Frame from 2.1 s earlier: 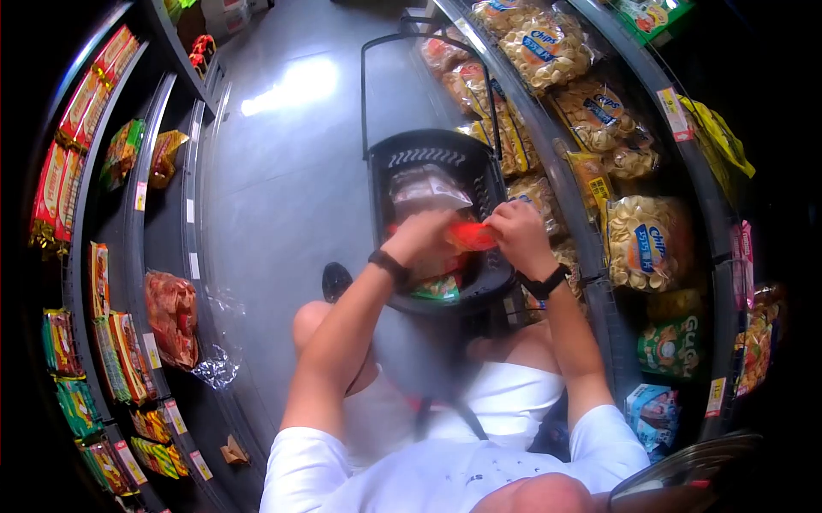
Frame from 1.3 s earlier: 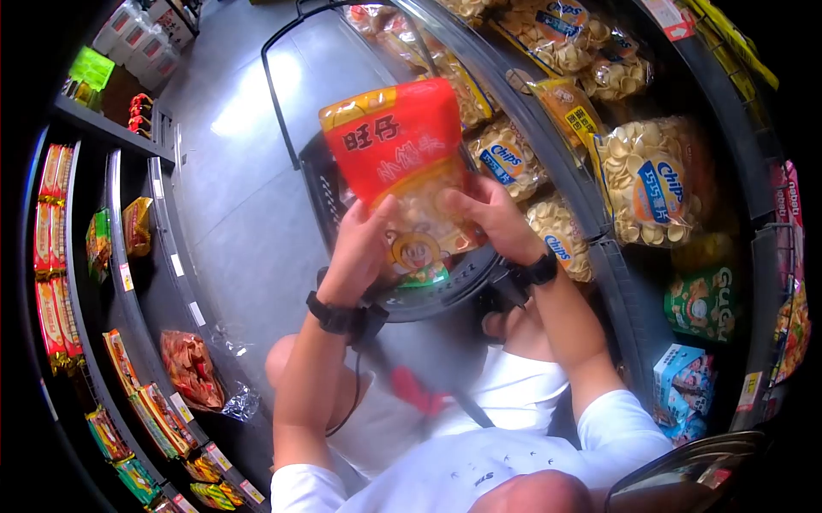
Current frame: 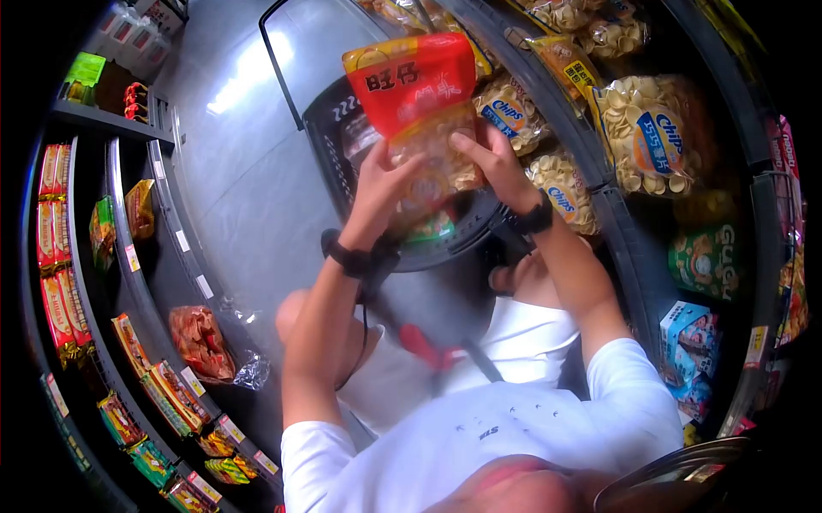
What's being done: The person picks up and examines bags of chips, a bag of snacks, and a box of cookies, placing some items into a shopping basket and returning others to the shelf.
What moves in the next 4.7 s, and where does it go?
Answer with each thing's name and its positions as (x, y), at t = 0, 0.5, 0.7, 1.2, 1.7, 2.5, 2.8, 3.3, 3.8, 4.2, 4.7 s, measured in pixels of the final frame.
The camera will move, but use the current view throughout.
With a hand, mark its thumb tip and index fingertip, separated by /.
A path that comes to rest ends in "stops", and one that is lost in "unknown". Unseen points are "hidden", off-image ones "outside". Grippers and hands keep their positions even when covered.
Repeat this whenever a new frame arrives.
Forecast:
left hand: (427, 154)/(417, 133) (422, 149)/(416, 132) (418, 145)/(414, 130) (408, 135)/(415, 129) (407, 133)/(413, 127) (405, 131)/(409, 127) (400, 131)/(398, 127) (397, 132)/(396, 126) (392, 132)/(389, 126) stops

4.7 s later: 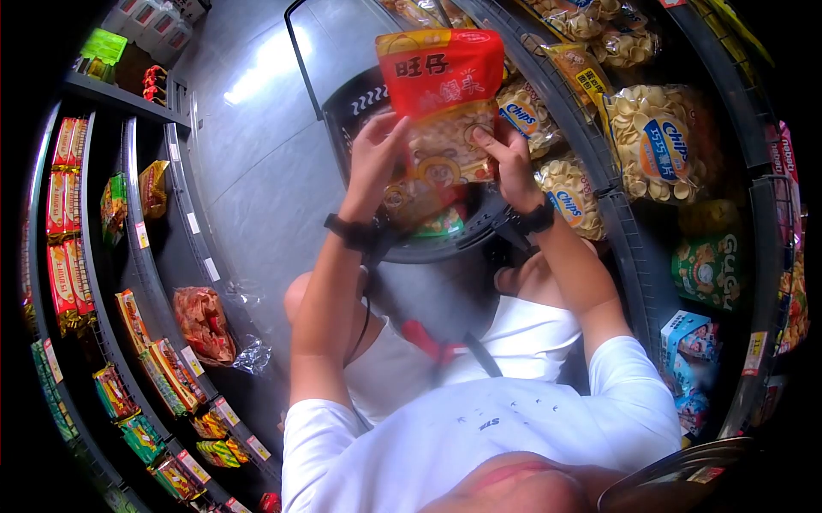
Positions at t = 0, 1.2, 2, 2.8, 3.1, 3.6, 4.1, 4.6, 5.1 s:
red Wangzai snack bag: (443, 108) (445, 114) (437, 116) (435, 126) (434, 124) (440, 113) (430, 116) (435, 113) (448, 119)
left hand: (408, 122)/(407, 116) (420, 147)/(411, 133) (421, 148)/(412, 138) (422, 150)/(409, 133) (421, 144)/(406, 130) (422, 146)/(400, 134) (410, 143)/(384, 136) (405, 146)/(390, 138) (422, 147)/(408, 128)
right hand: (480, 129)/(473, 118) (454, 160)/(456, 136) (445, 163)/(447, 145) (438, 165)/(440, 129) (433, 164)/(434, 132) (445, 164)/(444, 136) (435, 156)/(435, 131) (439, 159)/(437, 139) (440, 160)/(440, 131)

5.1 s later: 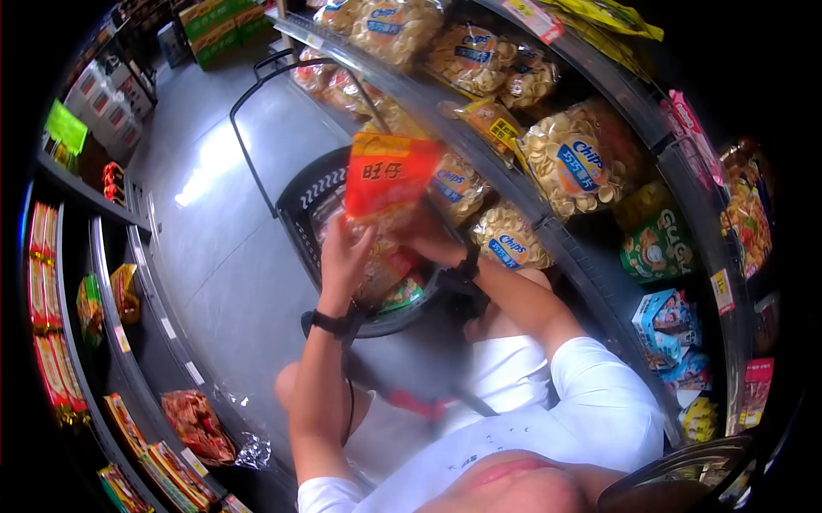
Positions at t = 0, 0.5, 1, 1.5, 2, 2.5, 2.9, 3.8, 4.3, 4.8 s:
red Wangzai snack bag: (388, 199) (450, 208) (515, 283) (617, 328) (643, 282) (638, 266) (637, 263) (586, 205) hidden hidden
left hand: (370, 228)/(356, 213) (433, 238)/(430, 218) (502, 289)/(499, 262) (610, 311)/(623, 292) (619, 275)/(626, 254) (601, 276)/(609, 258) (571, 268)/(574, 252) (519, 278)/(511, 234) unknown
right hand: (388, 237)/(383, 211) (472, 240)/(481, 211) (565, 317)/(587, 289) (628, 341)/(641, 318) (647, 311)/(651, 301) (642, 283)/(644, 278) (645, 279)/(647, 274) (584, 298)/(599, 248) unknown

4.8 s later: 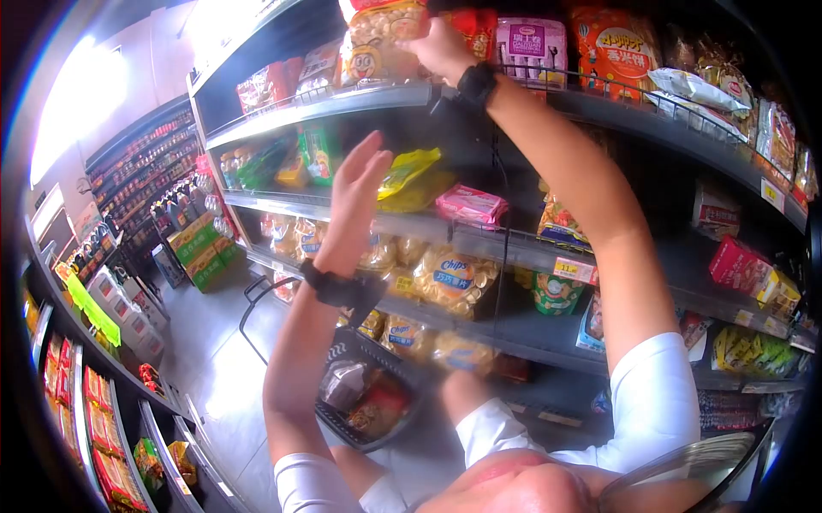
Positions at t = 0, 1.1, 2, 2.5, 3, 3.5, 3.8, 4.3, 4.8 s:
red Wangzai snack bag: (383, 32) (420, 40) (405, 57) hidden hidden hidden hidden hidden hidden
red Wangzai snack bag: (380, 405) (380, 405) (380, 405) (380, 405) (374, 405) (380, 403) (385, 398) (347, 358) (326, 340)
left hand: (384, 155)/(377, 134) (393, 290)/(396, 284) (354, 364)/(357, 364) (341, 386)/(345, 390) (365, 413)/(354, 409) (373, 417)/(359, 411) (381, 415)/(368, 411) (352, 377)/(341, 373) (322, 356)/(322, 352)
right hand: (394, 43)/(415, 37) (409, 32)/(405, 39) (389, 27)/(388, 20) (354, 349)/(357, 350) (352, 360)/(354, 361) (362, 348)/(364, 347) (368, 346)/(369, 345) (366, 334)/(372, 326) (344, 341)/(345, 342)

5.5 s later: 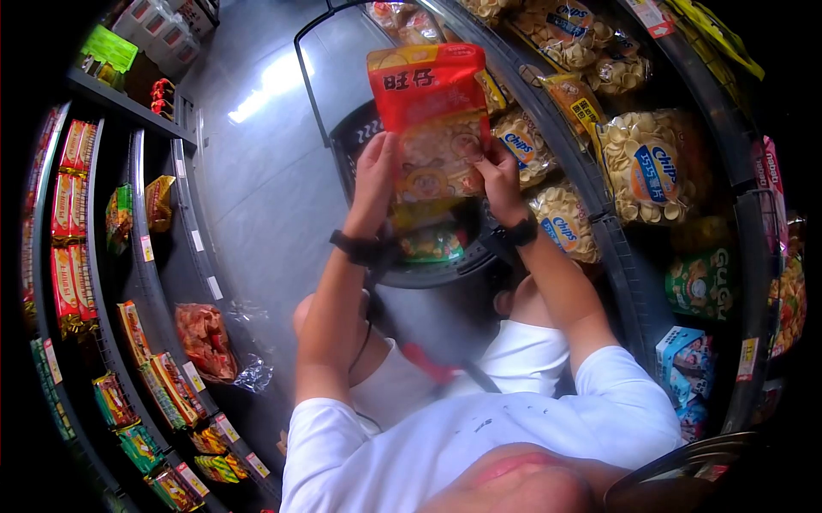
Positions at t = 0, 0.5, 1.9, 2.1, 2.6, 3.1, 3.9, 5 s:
red Wangzai snack bag: (433, 122) (436, 124) (476, 165) (459, 161) (499, 145) (691, 255) (681, 294) (685, 289)
left hand: (392, 135)/(406, 141) (404, 137)/(411, 138) (493, 230)/(478, 199) (476, 213)/(465, 202) (473, 176)/(471, 162) (651, 267)/(665, 229) (651, 327)/(665, 309) (638, 344)/(644, 337)
right hand: (471, 144)/(468, 145) (473, 143)/(469, 145) (511, 131)/(498, 143) (494, 139)/(486, 150) (539, 206)/(550, 189) (710, 306)/(722, 301) (690, 309)/(694, 308) (703, 303)/(713, 308)

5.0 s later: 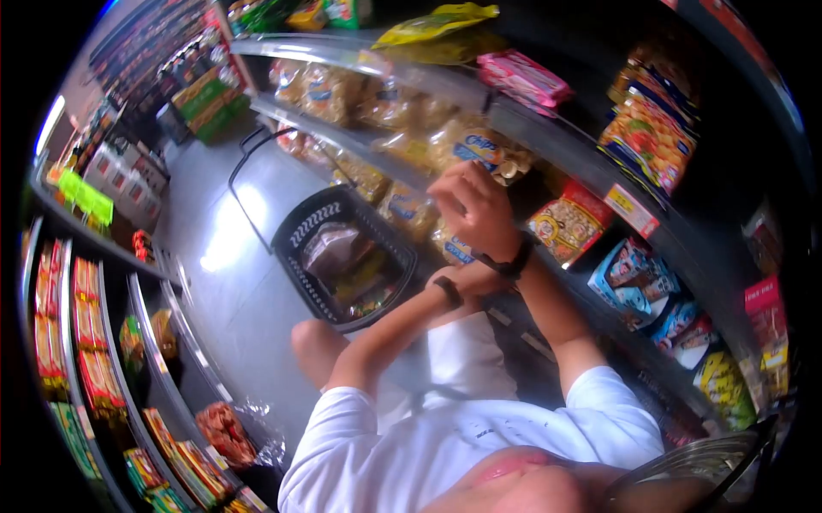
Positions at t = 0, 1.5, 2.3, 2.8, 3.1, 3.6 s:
clear cookie box with white label: (334, 249) (332, 249) (350, 248) (370, 240) (369, 239) (344, 230)
left hand: (511, 275)/(519, 269) (327, 254)/(321, 257) (300, 240)/(293, 237) (334, 247)/(326, 228) (344, 245)/(334, 231) (312, 235)/(321, 230)
right hand: (442, 195)/(441, 191) (343, 234)/(342, 239) (356, 231)/(357, 232) (380, 196)/(379, 202) (382, 195)/(374, 202) (361, 212)/(352, 212)

